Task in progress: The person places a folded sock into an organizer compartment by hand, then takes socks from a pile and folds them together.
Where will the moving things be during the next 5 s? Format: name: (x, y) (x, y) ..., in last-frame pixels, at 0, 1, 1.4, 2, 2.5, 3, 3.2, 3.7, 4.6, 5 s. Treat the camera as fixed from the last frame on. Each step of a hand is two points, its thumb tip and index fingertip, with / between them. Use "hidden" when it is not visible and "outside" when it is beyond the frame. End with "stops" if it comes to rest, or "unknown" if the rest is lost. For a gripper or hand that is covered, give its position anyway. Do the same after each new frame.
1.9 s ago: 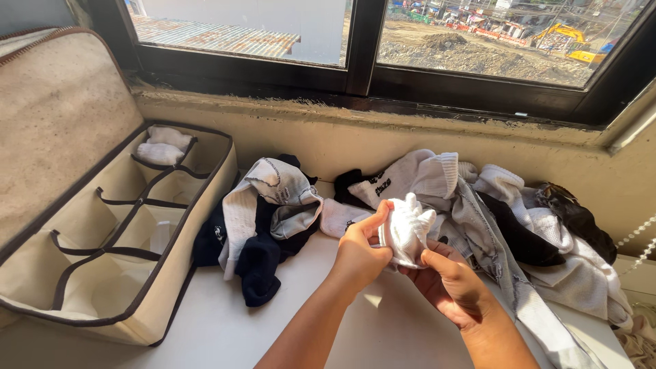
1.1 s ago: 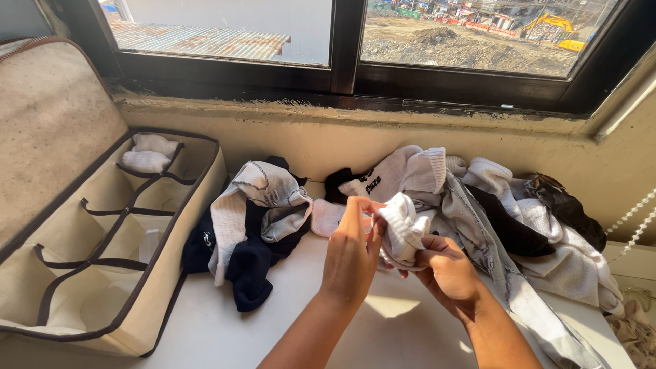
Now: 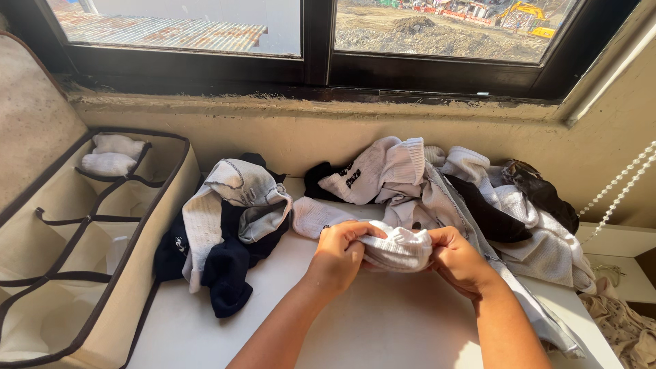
white sock bundle: (395, 247) (415, 278) (394, 273) (401, 275) (425, 278) (394, 268) (387, 266) (388, 268) (389, 258) (388, 257)
left hand: (358, 248)/(381, 242) (384, 284)/(405, 278) (363, 272)/(384, 272) (369, 281)/(387, 277) (419, 298)/(415, 288) (392, 308)/(380, 278) (383, 297)/(386, 248) (383, 292)/(389, 259) (392, 280)/(385, 246) (388, 284)/(381, 261)
right hand: (422, 254)/(407, 250) (419, 264)/(413, 267) (429, 276)/(416, 281) (440, 258)/(425, 252) (454, 250)/(448, 250) (442, 256)/(426, 251) (401, 294)/(386, 238) (402, 291)/(398, 261) (404, 269)/(399, 246) (408, 273)/(401, 255)

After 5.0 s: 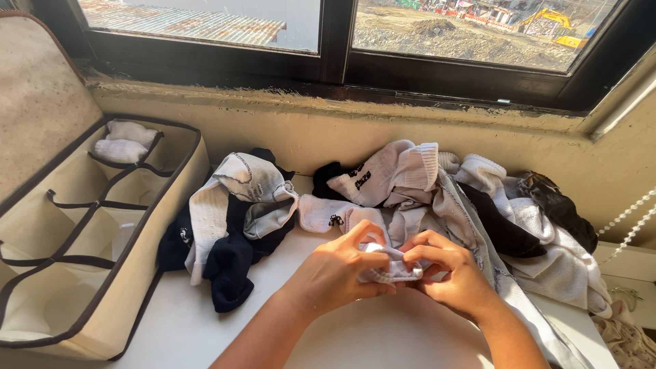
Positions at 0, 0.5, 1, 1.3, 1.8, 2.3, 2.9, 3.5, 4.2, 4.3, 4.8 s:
white sock bundle: (393, 265) (389, 269) (396, 270) (387, 260) (387, 252) (379, 255) (377, 257) (362, 257) (359, 246) (359, 249) (368, 235)
left hand: (391, 295)/(385, 270) (384, 270)/(372, 264) (392, 277)/(374, 248) (391, 267)/(367, 244) (387, 281)/(385, 238) (378, 270)/(363, 251) (378, 270)/(365, 245) (363, 218)/(355, 212) (369, 227)/(350, 218) (372, 232)/(357, 220) (353, 209)/(351, 215)
right hand: (412, 284)/(406, 264) (396, 271)/(401, 270) (405, 286)/(436, 286) (411, 263)/(420, 262) (407, 262)/(406, 234) (407, 273)/(402, 258) (395, 288)/(391, 263) (377, 289)/(367, 269) (365, 302)/(356, 265) (364, 306)/(355, 276) (370, 269)/(371, 259)

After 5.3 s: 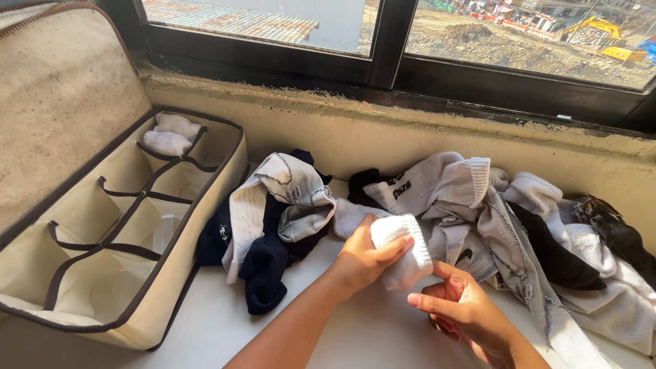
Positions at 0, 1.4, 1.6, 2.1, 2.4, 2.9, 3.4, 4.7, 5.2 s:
white sock bundle: (403, 251) (413, 250) (421, 240) (454, 259) (449, 263) (438, 260) (437, 257) (433, 269) (425, 267)
left hand: (408, 240)/(394, 230) (418, 253)/(412, 228) (418, 245)/(409, 218) (437, 275)/(434, 245) (430, 281)/(448, 255) (439, 280)/(414, 270) (438, 275)/(427, 247) (422, 260)/(411, 238) (416, 279)/(423, 256)
right hand: (413, 300)/(407, 281) (436, 264)/(435, 255) (444, 260)/(449, 239) (465, 260)/(460, 253) (433, 277)/(453, 253) (468, 244)/(451, 249) (473, 245)/(457, 243) (439, 271)/(442, 258) (449, 286)/(450, 267)

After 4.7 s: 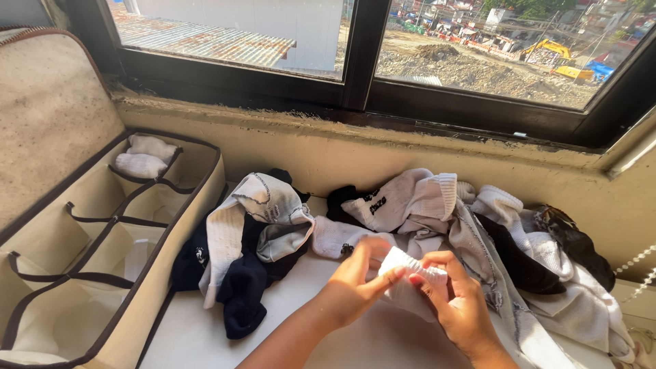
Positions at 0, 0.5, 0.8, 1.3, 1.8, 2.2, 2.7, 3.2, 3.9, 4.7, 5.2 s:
white sock bundle: (410, 281) (403, 279) (400, 282) (399, 286) (399, 272) (399, 265) (400, 265) (401, 269) (405, 271) (397, 277) (405, 266)
left hand: (399, 272)/(388, 251) (395, 291)/(400, 268) (394, 284)/(393, 267) (405, 277)/(396, 260) (405, 271)/(396, 238) (398, 277)/(387, 235) (378, 272)/(392, 246) (376, 281)/(394, 259) (384, 280)/(395, 258) (368, 300)/(382, 259) (411, 289)/(400, 252)
right hand: (416, 282)/(418, 269) (427, 297)/(426, 277) (429, 292)/(427, 281) (424, 279)/(428, 278) (421, 273)/(414, 254) (414, 284)/(403, 253) (417, 277)/(409, 253) (419, 284)/(414, 256) (412, 281)/(412, 261) (419, 305)/(413, 291) (413, 277)/(418, 248)

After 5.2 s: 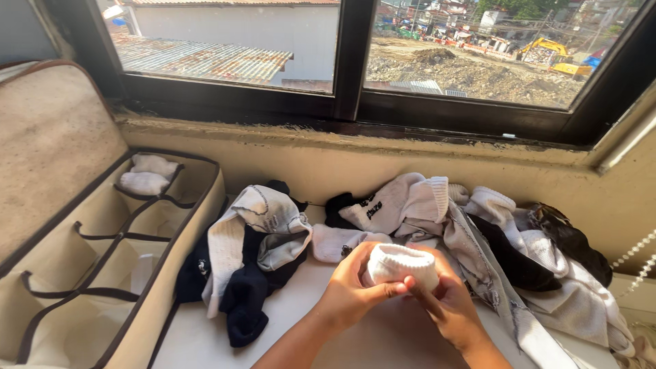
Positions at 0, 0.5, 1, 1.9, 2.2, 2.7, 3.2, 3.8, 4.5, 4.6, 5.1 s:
white sock bundle: (400, 268) (401, 266) (395, 271) (403, 265) (395, 262) (411, 264) (400, 265) (412, 265) (406, 267) (406, 267) (402, 288)
left hand: (405, 289)/(395, 254) (394, 276)/(397, 254) (395, 273)/(383, 240) (400, 281)/(392, 277) (396, 284)/(372, 269) (406, 288)/(396, 279) (410, 290)/(392, 247) (396, 283)/(393, 250) (382, 259)/(378, 241) (387, 263)/(380, 244) (374, 269)/(380, 265)
right hand: (408, 278)/(412, 250) (410, 281)/(407, 264) (409, 281)/(406, 255) (390, 275)/(398, 249) (401, 282)/(402, 242) (396, 276)/(409, 240) (410, 270)/(404, 244) (410, 277)/(425, 263) (418, 267)/(427, 257) (408, 274)/(415, 250) (388, 300)/(395, 266)

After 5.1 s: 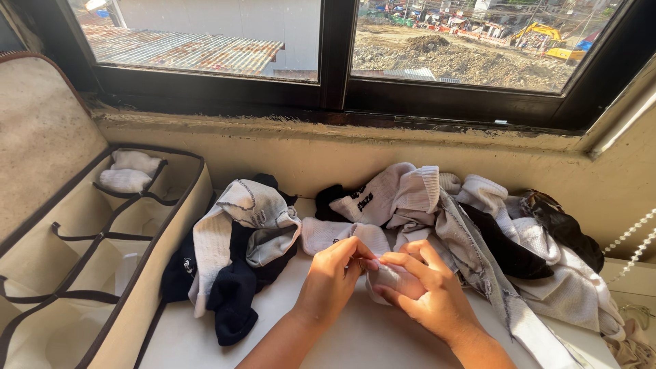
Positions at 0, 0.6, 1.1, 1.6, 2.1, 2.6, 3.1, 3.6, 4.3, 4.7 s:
white sock bundle: (392, 281) (391, 284) (405, 266) (397, 267) (402, 274) (397, 269) (390, 256) (392, 258) (387, 262) (385, 264)
left hand: (363, 262)/(369, 258) (358, 262)/(364, 262) (399, 283)/(397, 267) (391, 274)/(386, 256) (409, 274)/(388, 251) (392, 262)/(390, 244) (379, 270)/(382, 238) (387, 269)/(378, 252) (375, 272)/(374, 252) (379, 279)/(363, 250)
right hand: (377, 294)/(385, 259) (374, 306)/(387, 259) (394, 291)/(413, 254) (418, 264)/(403, 254) (423, 250)/(406, 257) (407, 255)/(395, 254) (396, 276)/(400, 246) (402, 266)/(404, 255) (392, 274)/(403, 248) (389, 283)/(405, 254)

